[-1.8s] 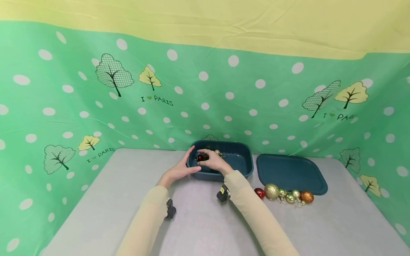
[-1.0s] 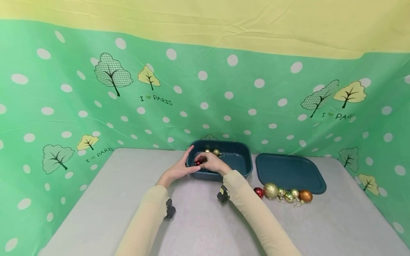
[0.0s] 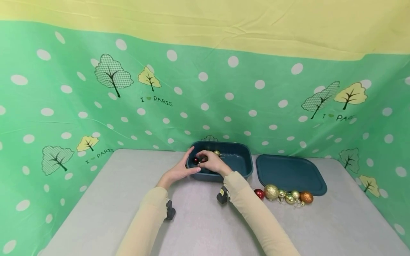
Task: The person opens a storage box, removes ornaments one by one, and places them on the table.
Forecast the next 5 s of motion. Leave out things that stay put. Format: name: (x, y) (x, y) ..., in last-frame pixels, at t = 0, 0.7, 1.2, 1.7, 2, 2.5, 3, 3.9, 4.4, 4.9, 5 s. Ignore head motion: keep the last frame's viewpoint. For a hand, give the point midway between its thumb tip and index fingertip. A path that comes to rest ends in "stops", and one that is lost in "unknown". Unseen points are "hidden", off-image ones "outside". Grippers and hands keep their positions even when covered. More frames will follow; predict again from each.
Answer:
small dark red ball ornament: (195, 161) (195, 164) (199, 158) (221, 156) (239, 167) (266, 182) (279, 187) (274, 203) (272, 206) (269, 212) (269, 212)
right hand: (194, 161) (191, 166) (195, 160) (218, 156) (237, 168) (264, 185) (278, 189) (273, 205) (272, 207) (275, 200) (273, 198)

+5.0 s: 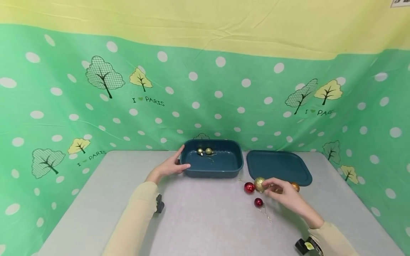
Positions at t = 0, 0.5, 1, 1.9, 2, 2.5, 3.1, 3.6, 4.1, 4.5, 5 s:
small glittery gold ball ornament: (209, 151) (209, 151) (209, 151) (209, 151) (209, 151) (209, 151) (208, 151) (207, 151) (206, 158) (207, 161) (208, 156)
right hand: (262, 190) (246, 179) (230, 167) (211, 160) (209, 159) (204, 154) (206, 150) (205, 152) (202, 157) (201, 162) (202, 156)

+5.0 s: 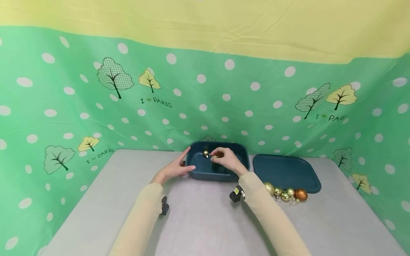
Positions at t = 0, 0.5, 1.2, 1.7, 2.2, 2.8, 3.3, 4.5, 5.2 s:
small glittery gold ball ornament: (214, 159) (222, 162) (237, 170) (254, 180) (267, 188) (273, 202) (274, 206) stops
right hand: (208, 158) (216, 163) (230, 170) (249, 182) (262, 191) (268, 203) (269, 207) (259, 191) (234, 170)

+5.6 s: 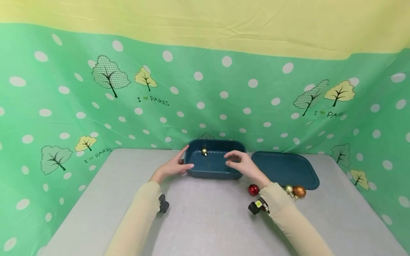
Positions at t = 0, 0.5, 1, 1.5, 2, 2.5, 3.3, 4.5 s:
small shiny gold ball ornament: (204, 151) (204, 151) (204, 151) (204, 151) (204, 151) (200, 156) (201, 156) (213, 160)
right hand: (223, 161) (212, 158) (205, 157) (202, 155) (201, 152) (197, 157) (197, 156) (210, 160)

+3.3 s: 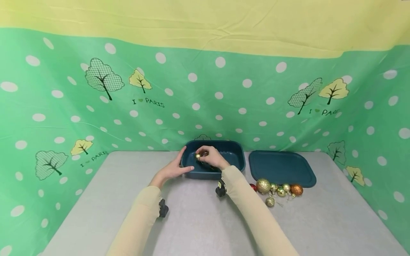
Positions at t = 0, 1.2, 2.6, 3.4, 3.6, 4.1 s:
small shiny gold ball ornament: (198, 156) (209, 160) (257, 175) (278, 193) (279, 196) (280, 200)
right hand: (194, 157) (207, 161) (255, 176) (277, 194) (278, 197) (281, 197)

